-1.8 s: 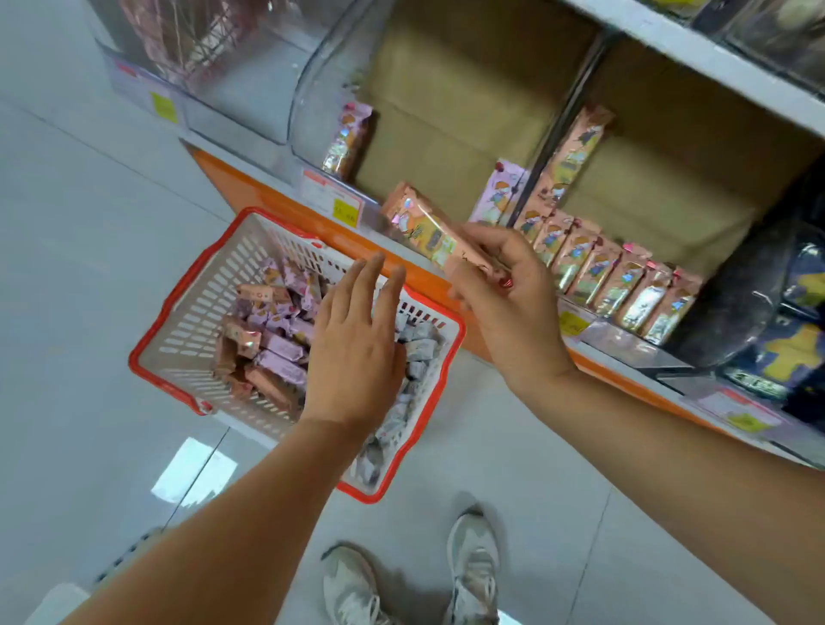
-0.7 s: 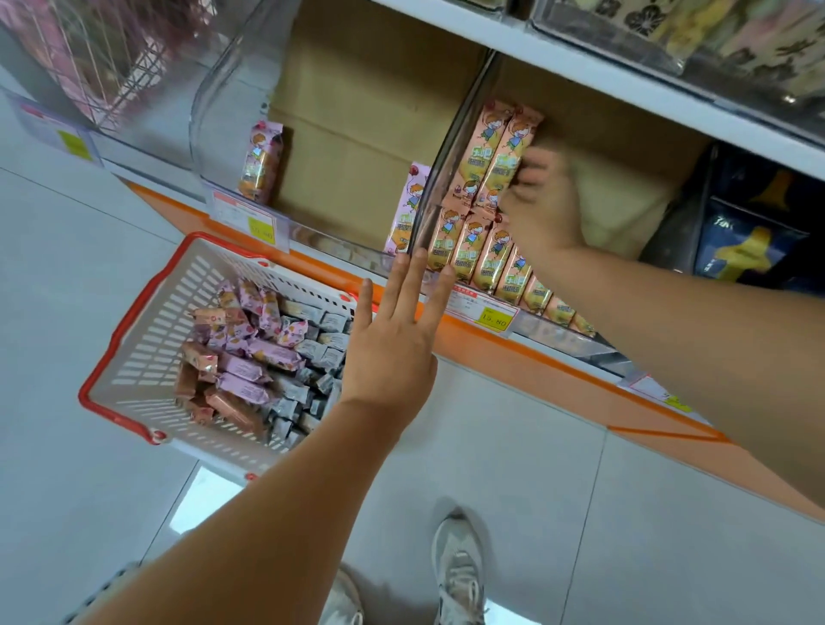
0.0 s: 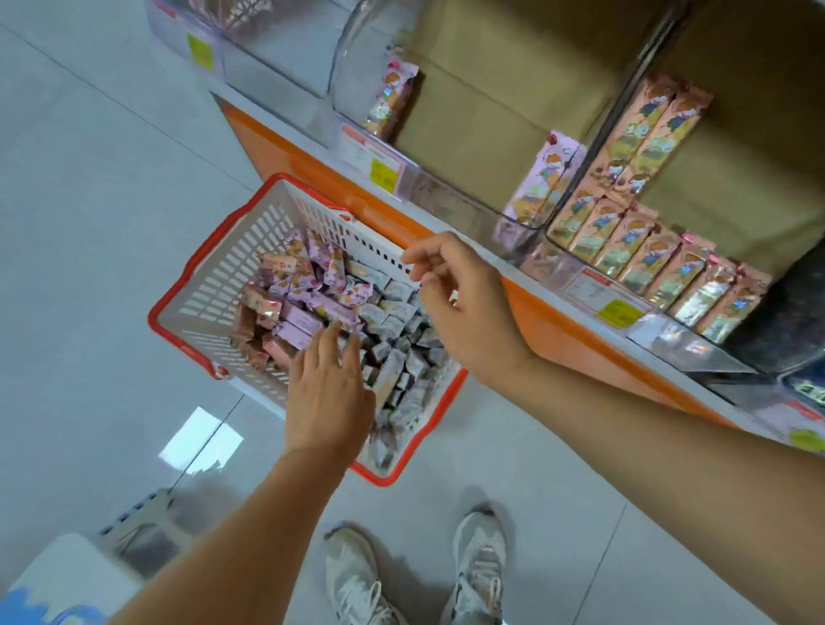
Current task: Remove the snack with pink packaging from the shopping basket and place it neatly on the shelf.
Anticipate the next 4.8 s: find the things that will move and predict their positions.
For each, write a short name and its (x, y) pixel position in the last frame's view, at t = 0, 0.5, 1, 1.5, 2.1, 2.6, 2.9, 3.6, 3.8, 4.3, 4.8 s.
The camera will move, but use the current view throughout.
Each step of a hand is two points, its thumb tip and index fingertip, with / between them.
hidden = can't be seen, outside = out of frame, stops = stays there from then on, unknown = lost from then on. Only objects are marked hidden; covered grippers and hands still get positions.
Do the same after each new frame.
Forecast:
peach-pink snack bar: (280, 350) (280, 350) (283, 355) (318, 296) (756, 204) (699, 195) (699, 193) (697, 156) (685, 168) stops
left hand: (366, 377)/(354, 316) (266, 433)/(255, 377) (257, 434)/(251, 380) (290, 381)/(286, 318) (545, 322)/(584, 241) (554, 330)/(609, 247) (550, 329)/(610, 248) (546, 325)/(608, 250) (539, 328)/(593, 248) (332, 406)/(324, 352) (261, 440)/(257, 380)
right hand: (430, 276)/(407, 261) (277, 385)/(287, 382) (279, 373)/(289, 375) (312, 307)/(316, 310) (739, 223)/(790, 206) (705, 208)/(789, 153) (643, 231)/(699, 167) (645, 229)/(681, 167) (655, 229)/(686, 170) (375, 343)/(356, 338) (260, 363)/(264, 356)

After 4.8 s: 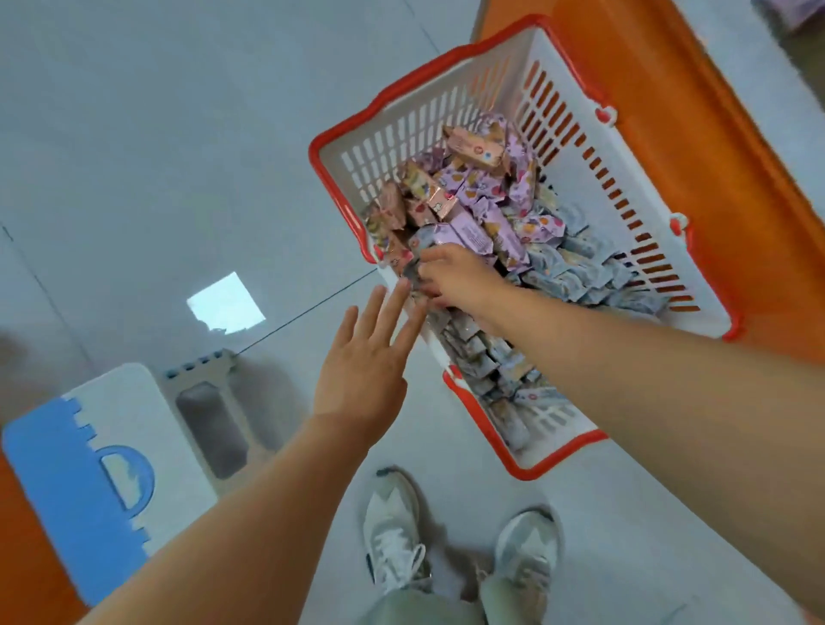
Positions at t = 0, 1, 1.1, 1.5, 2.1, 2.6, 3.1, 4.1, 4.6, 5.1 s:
peach-pink snack bar: (389, 242) (510, 234) (558, 234) outside outside outside outside outside stops
peach-pink snack bar: (428, 189) (428, 189) (428, 189) (428, 189) (428, 189) (428, 189) (428, 189) (428, 189) (428, 189) (450, 189)
left hand: (392, 358)/(422, 284) (419, 339)/(438, 261) (479, 304)/(478, 223) outside outside outside outside (559, 365)/(565, 290) (401, 332)/(410, 260) (400, 336)/(410, 264)
right hand: (415, 263)/(413, 256) (559, 240)/(548, 230) (631, 229)/(608, 224) outside outside outside outside (767, 265)/(749, 226) (449, 226)/(451, 216) (469, 193)/(474, 189)

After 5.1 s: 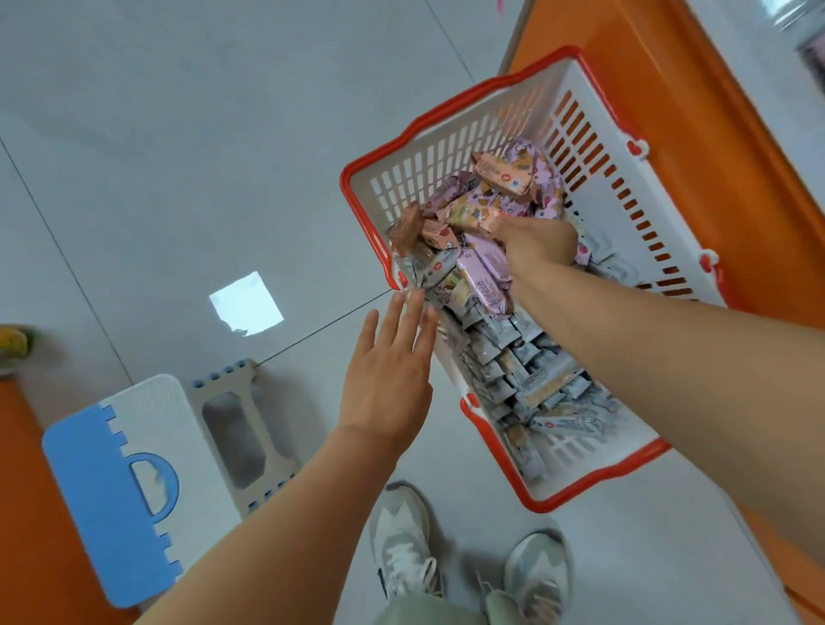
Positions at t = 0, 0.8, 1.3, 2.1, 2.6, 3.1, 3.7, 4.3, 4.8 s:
peach-pink snack bar: (474, 215) outside outside outside outside stops
peach-pink snack bar: (406, 228) (406, 228) (406, 228) (406, 228) (406, 228) (406, 228) (406, 228) (412, 227) (514, 270)
left hand: (419, 362)/(433, 293) outside outside outside (744, 455)/(775, 376) (464, 360)/(466, 291) (422, 366)/(432, 300) (404, 372)/(429, 308) (464, 288)/(443, 256)
right hand: (493, 223)/(499, 218) outside unknown

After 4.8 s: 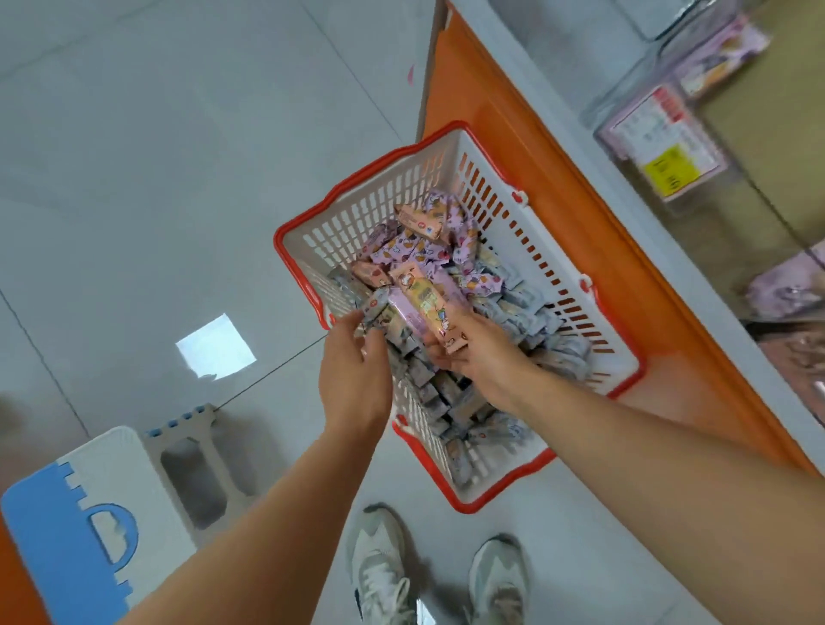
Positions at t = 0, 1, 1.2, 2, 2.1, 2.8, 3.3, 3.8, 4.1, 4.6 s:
peach-pink snack bar: (429, 304) outside outside outside outside hidden hidden hidden hidden hidden
peach-pink snack bar: (420, 222) (420, 222) (420, 222) (420, 222) (420, 222) (420, 222) (420, 222) (418, 209) (409, 231) (474, 313)
left hand: (373, 326)/(358, 301) outside outside outside outside (418, 428)/(422, 393) (375, 348)/(355, 301) (353, 319)/(321, 278) (356, 321)/(324, 280) (461, 340)/(456, 296)
right hand: (445, 307)/(431, 314) outside outside outside outside (513, 386)/(505, 375) (432, 298)/(428, 270) (417, 245)/(421, 229) (425, 233)/(424, 230) (487, 297)/(478, 293)

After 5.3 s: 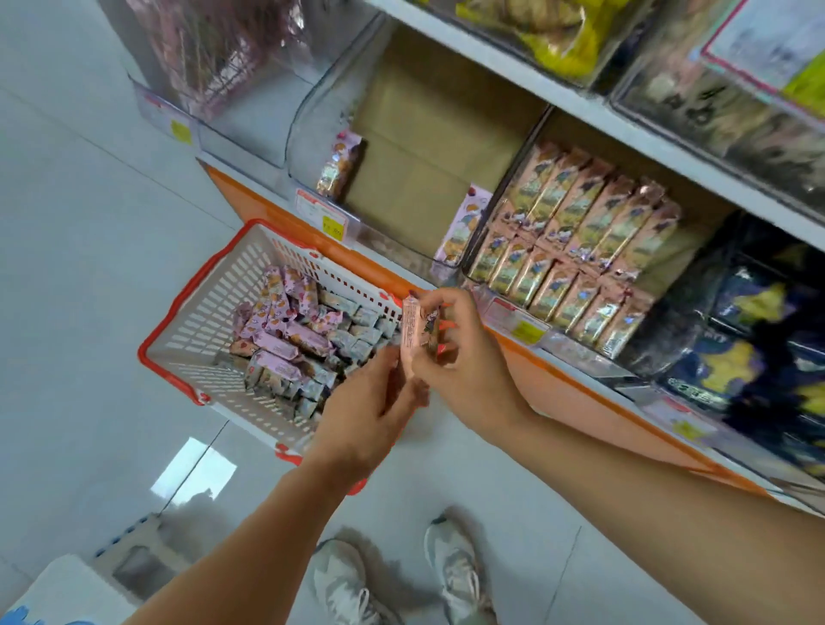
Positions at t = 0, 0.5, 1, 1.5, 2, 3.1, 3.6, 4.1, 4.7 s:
peach-pink snack bar: (416, 338) (674, 258) (665, 268) (681, 263) stops
left hand: (425, 377)/(417, 371) (499, 357)/(519, 289) (495, 354)/(520, 294) (570, 350)/(601, 310) (621, 335)/(643, 291) (378, 364)/(380, 333) (198, 451)/(196, 397) (203, 421)/(190, 382) (200, 410)/(188, 373)
right hand: (409, 347)/(421, 308) (668, 270)/(697, 234) (645, 311)/(670, 244) (646, 362)/(691, 309) (635, 374)/(686, 315) (449, 367)/(425, 334) (269, 413)/(261, 392) (226, 371)/(229, 356) (253, 376)/(256, 356)

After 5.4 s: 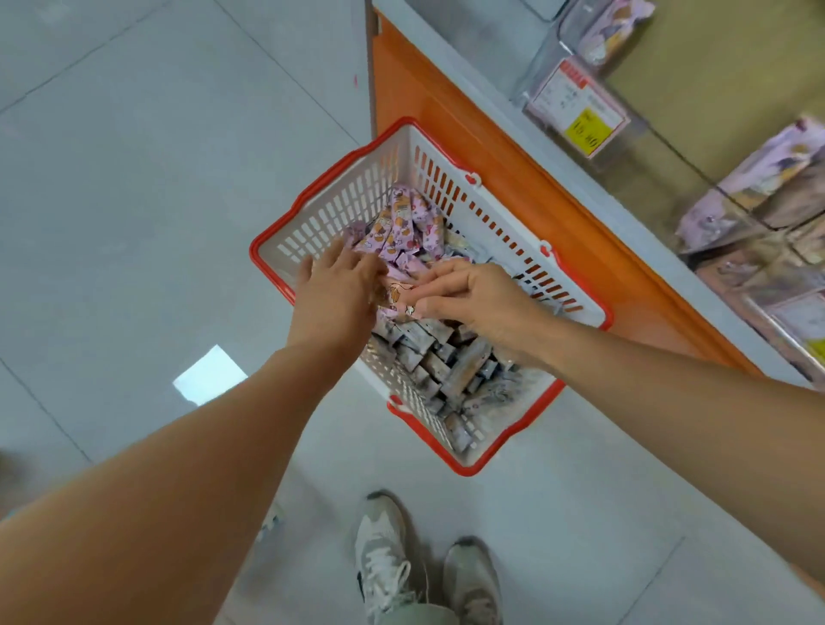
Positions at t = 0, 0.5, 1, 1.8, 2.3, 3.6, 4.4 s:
peach-pink snack bar: (397, 299) (667, 306) outside outside stops
lilac-pink snack bar: (402, 305) (402, 305) (402, 305) (402, 305) (402, 305) (431, 313) (756, 83)
left hand: (371, 302)/(382, 258) (655, 375)/(640, 285) (813, 340)/outside (553, 356)/(565, 300) (359, 361)/(364, 317) (391, 352)/(372, 278) (643, 205)/(620, 109)
right hand: (414, 311)/(400, 300) (715, 293)/(724, 283) outside (704, 293)/(702, 284) (435, 332)/(440, 309) (441, 294)/(440, 299) (782, 52)/(815, 46)

